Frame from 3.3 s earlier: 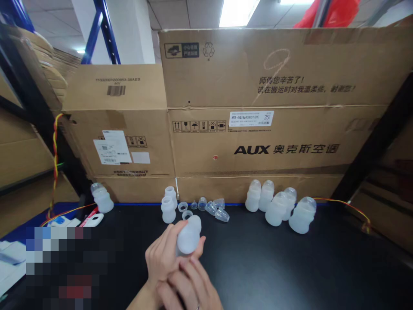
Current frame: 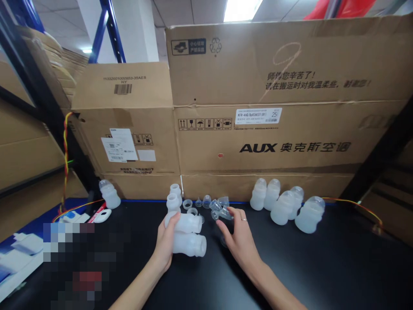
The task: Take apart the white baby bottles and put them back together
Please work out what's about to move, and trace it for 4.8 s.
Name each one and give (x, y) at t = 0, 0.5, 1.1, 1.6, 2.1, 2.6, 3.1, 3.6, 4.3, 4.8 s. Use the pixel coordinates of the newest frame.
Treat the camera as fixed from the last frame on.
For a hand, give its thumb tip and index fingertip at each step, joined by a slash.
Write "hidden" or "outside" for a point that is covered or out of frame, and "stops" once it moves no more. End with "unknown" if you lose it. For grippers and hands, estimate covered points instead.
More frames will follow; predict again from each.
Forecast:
white baby bottle: (185, 223) (194, 239) (213, 229) (204, 255) (201, 246) (212, 239) (212, 233) (210, 232) (200, 245) (213, 223)
white baby bottle: (188, 245) (199, 262) (210, 258) (206, 288) (195, 271) (203, 267) (208, 256) (208, 257) (194, 269) (211, 249)
translucent screw ring: (198, 224) (214, 241) hidden hidden (211, 245) (223, 233) (225, 229) (227, 231) (212, 254) (232, 226)
translucent screw ring: (202, 246) hidden hidden hidden hidden hidden hidden hidden (222, 265) hidden
left hand: (180, 213)/(181, 216) (194, 231)/(187, 230) (208, 271)/(188, 225) (195, 271)/(201, 276) (200, 286)/(197, 241) (226, 286)/(215, 230) (214, 264)/(203, 223) (206, 244)/(203, 228) (189, 221)/(194, 235) (195, 242)/(191, 214)
right hand: (222, 220)/(225, 210) (215, 247)/(214, 236) (233, 225)/(224, 241) (209, 234)/(209, 260) (215, 234)/(215, 253) (218, 227)/(218, 239) (223, 221)/(221, 232) (220, 230)/(219, 235) (203, 261)/(207, 239) (228, 224)/(227, 229)

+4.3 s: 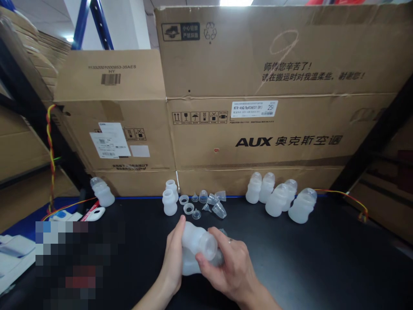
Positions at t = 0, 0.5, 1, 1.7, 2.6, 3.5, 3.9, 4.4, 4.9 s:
white baby bottle: (196, 239) (210, 217) (210, 225) (196, 238) (182, 212) (199, 219) (194, 233) (189, 247) (177, 233)
white baby bottle: (190, 263) (208, 242) (207, 250) (190, 258) (180, 232) (200, 244) (212, 247) (207, 239) (193, 230)
translucent screw ring: (208, 247) (228, 220) (229, 230) (208, 256) (217, 226) (214, 215) (212, 210) stops
translucent screw ring: (218, 257) hidden hidden hidden (221, 245) hidden hidden hidden hidden
left hand: (185, 216)/(191, 230) (191, 236)/(187, 209) (199, 233)/(196, 215) (188, 215)/(190, 230) (177, 207)/(184, 210) (193, 217)/(196, 218) (200, 246)/(197, 236) (197, 255)/(199, 223) (189, 232)/(188, 211)
right hand: (199, 254)/(204, 233) (224, 218)/(223, 223) (221, 231)/(224, 227) (199, 262)/(207, 246) (212, 224)/(213, 227) (203, 239)/(212, 218) (212, 251)/(204, 230) (210, 249)/(215, 213) (216, 240)/(215, 211)

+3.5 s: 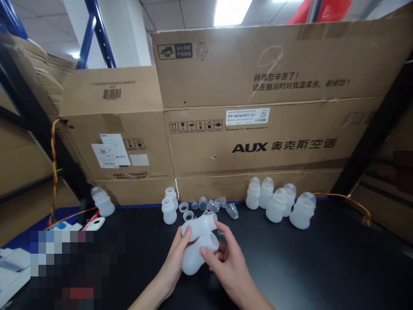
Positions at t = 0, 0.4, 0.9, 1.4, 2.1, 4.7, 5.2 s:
white baby bottle: (197, 227) (192, 242) (187, 256) (176, 241) (166, 228) stops
white baby bottle: (199, 253) (211, 256) (205, 248) (192, 239) (179, 221) (181, 219) (181, 219)
clear bottle cap: (255, 183) (255, 183) (255, 183) (255, 183) (255, 183) hidden (223, 247)
clear bottle cap: (281, 195) (281, 195) (281, 195) (281, 195) hidden (209, 274) (215, 270)
left hand: (192, 226)/(196, 226) (199, 255)/(196, 245) (197, 266)/(199, 232) (188, 241)/(187, 220) (177, 224)/(170, 211) (196, 258)/(199, 274) unknown
right hand: (202, 249)/(212, 226) (211, 261)/(203, 238) (210, 259)/(214, 220) (215, 249)/(214, 219) (257, 181)/(262, 178) (198, 279)/(204, 275) (210, 242)/(218, 251)

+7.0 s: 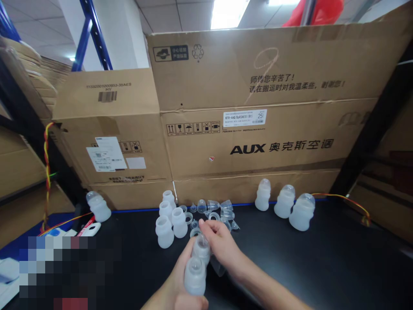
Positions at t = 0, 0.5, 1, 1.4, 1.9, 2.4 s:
white baby bottle: (201, 251) (198, 245) (195, 239) (197, 241) (194, 235) (193, 236)
white baby bottle: (195, 278) (196, 277) (197, 275) (195, 275) (196, 264) (193, 266)
clear bottle nipple: (203, 240) (220, 209) (210, 210) hidden hidden hidden
clear bottle nipple: (196, 264) (195, 259) (194, 254) (198, 258) (197, 243) (195, 238)
translucent screw ring: (202, 246) (198, 239) (195, 233) (199, 236) (195, 231) hidden
translucent screw ring: (196, 270) (195, 265) (194, 261) hidden hidden hidden
right hand: (199, 219)/(209, 240) (218, 208)/(220, 222) (207, 213)/(209, 216) (183, 263)/(204, 260) (194, 239)/(205, 256) (194, 232)/(201, 251)

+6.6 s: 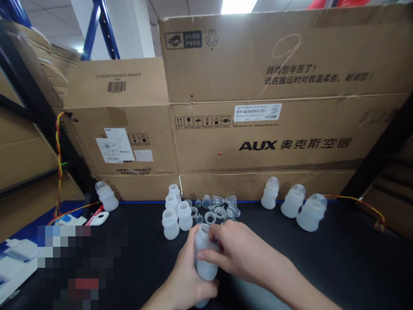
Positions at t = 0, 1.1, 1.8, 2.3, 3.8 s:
white baby bottle: (202, 236) (216, 256) (215, 252) (215, 250) (191, 227)
white baby bottle: (207, 261) (207, 280) (211, 282) (210, 282) (198, 247)
translucent screw ring: (208, 244) (211, 262) (215, 265) (219, 244) (237, 240)
left hand: (212, 288)/(211, 232) outside/(225, 252) outside/(225, 243) outside/(227, 244) (208, 251)/(186, 213)
right hand: (202, 259)/(217, 253) (219, 274)/(207, 259) (234, 278)/(217, 241) (223, 267)/(214, 240) (271, 180)/(268, 174)

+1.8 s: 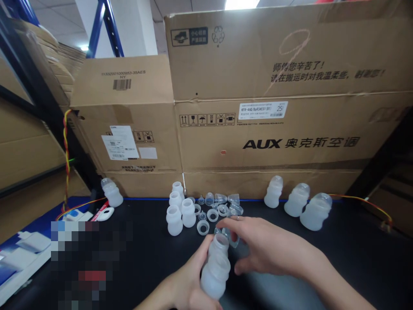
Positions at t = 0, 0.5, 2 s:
white baby bottle: (219, 247) (219, 245) (195, 223)
white baby bottle: (215, 276) (214, 276) (202, 242)
translucent screw ring: (219, 260) (224, 239) (240, 237)
left hand: outside/(228, 239) outside/(231, 240) (212, 247)/(190, 209)
right hand: (238, 272)/(221, 237) (228, 262)/(219, 236) (275, 178)/(272, 172)

